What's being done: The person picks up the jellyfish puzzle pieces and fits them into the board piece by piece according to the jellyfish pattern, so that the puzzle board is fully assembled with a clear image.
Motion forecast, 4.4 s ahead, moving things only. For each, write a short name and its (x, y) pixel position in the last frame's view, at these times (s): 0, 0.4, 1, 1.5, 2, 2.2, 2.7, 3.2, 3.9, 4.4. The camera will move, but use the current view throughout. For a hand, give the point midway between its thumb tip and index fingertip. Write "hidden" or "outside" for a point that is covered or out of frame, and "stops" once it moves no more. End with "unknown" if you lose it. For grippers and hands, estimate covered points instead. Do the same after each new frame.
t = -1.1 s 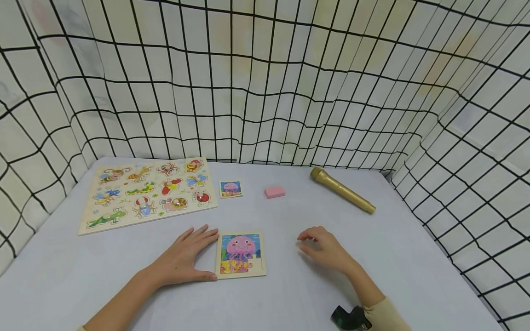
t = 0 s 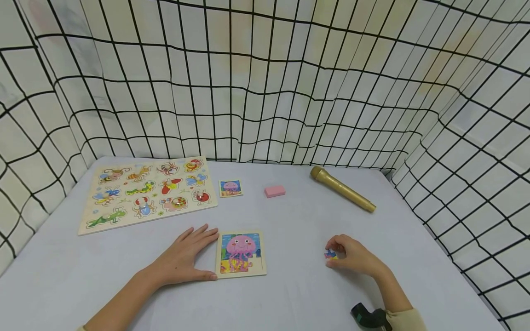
small colorful jellyfish puzzle piece: (331, 255) (335, 251) (323, 249) (298, 242) (280, 246) (274, 249) (260, 257) (255, 262) stops
right hand: (316, 256) (316, 252) (306, 242) (282, 237) (263, 243) (257, 246) (244, 256) (239, 261) stops

